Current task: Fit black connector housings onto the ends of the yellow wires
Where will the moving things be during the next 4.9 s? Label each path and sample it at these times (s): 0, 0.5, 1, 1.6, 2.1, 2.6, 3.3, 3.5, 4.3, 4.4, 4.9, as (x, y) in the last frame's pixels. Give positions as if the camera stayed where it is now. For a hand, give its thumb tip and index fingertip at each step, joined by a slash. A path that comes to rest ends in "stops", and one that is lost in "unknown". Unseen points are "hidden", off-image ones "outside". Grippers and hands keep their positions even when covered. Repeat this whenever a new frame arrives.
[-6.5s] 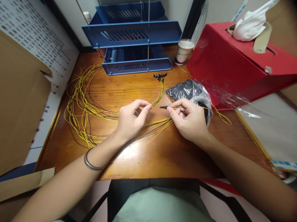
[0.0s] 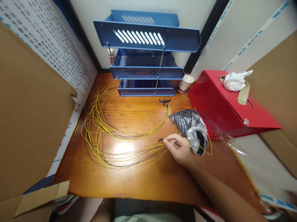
black connector housing: (161, 140) (159, 138) (157, 137) (163, 128) (156, 129) (157, 127) (157, 132) stops
single yellow wire: (197, 146) (197, 145) (197, 147) (200, 136) (163, 131) (162, 131) (161, 132) (161, 130) (160, 133) (160, 132) (163, 131)
right hand: (164, 141)/(164, 143) (163, 139)/(163, 142) (162, 139)/(161, 140) (168, 129)/(167, 130) (164, 133)/(163, 133) (163, 134)/(162, 133) (163, 134)/(160, 133) (164, 133)/(162, 130) (162, 133)/(161, 133) (163, 133)/(162, 131) (166, 132)/(165, 131)

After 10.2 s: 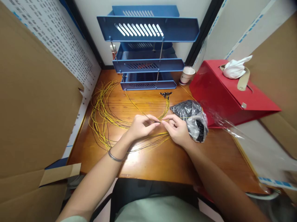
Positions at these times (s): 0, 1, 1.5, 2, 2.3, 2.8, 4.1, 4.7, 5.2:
left hand: (159, 124)/(159, 123) (159, 124)/(159, 123) (159, 124)/(159, 123) (159, 124)/(160, 124) (159, 123)/(159, 122) (159, 124)/(159, 123) (158, 122)/(158, 122) (159, 123)/(159, 123) (156, 118)/(161, 121)
right hand: (163, 122)/(163, 121) (163, 122)/(162, 122) (163, 122)/(162, 123) (161, 123)/(161, 124) (163, 122)/(162, 123) (162, 123)/(161, 123) (165, 120)/(165, 121) (163, 121)/(163, 123) (158, 125)/(160, 122)

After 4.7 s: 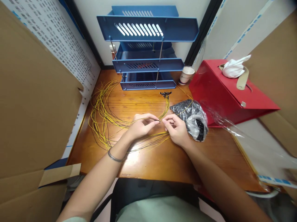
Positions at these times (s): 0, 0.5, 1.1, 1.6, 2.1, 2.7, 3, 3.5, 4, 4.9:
single yellow wire: (161, 120) (161, 121) (151, 124) (155, 120) (155, 122) (154, 123) (152, 121) (154, 122) (156, 123) (157, 120)
left hand: (159, 122)/(159, 122) (156, 117)/(161, 121) (143, 104)/(144, 120) (151, 117)/(152, 114) (151, 123)/(148, 125) (151, 125)/(150, 125) (142, 121)/(141, 123) (146, 123)/(146, 125) (154, 125)/(153, 126) (150, 125)/(150, 127)
right hand: (163, 120)/(163, 122) (158, 125)/(160, 122) (157, 128)/(159, 127) (159, 123)/(160, 123) (159, 124)/(157, 124) (159, 124)/(156, 124) (161, 121)/(158, 121) (161, 121)/(158, 122) (159, 122)/(159, 122) (161, 118)/(165, 117)

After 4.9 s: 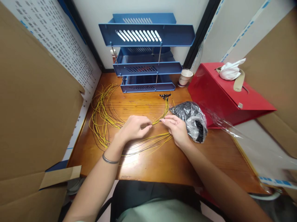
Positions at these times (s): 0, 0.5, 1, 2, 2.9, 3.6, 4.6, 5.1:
black connector housing: (161, 120) (171, 114) (176, 111) (172, 110) (166, 119) (165, 118) (173, 102) (170, 117)
single yellow wire: (156, 122) (160, 121) (161, 118) (160, 117) (159, 121) (158, 121) (160, 111) (162, 120)
left hand: (150, 126)/(150, 128) (147, 127)/(146, 129) (149, 125)/(147, 127) (149, 123)/(149, 124) (145, 123)/(144, 125) (148, 125)/(146, 128) (143, 122)/(142, 124) (149, 125)/(146, 120)
right hand: (161, 120)/(165, 118) (170, 114)/(174, 112) (174, 111)/(176, 108) (170, 112)/(172, 104) (179, 96)/(182, 94) (170, 111)/(168, 116) (178, 94)/(182, 88) (178, 98)/(179, 98)

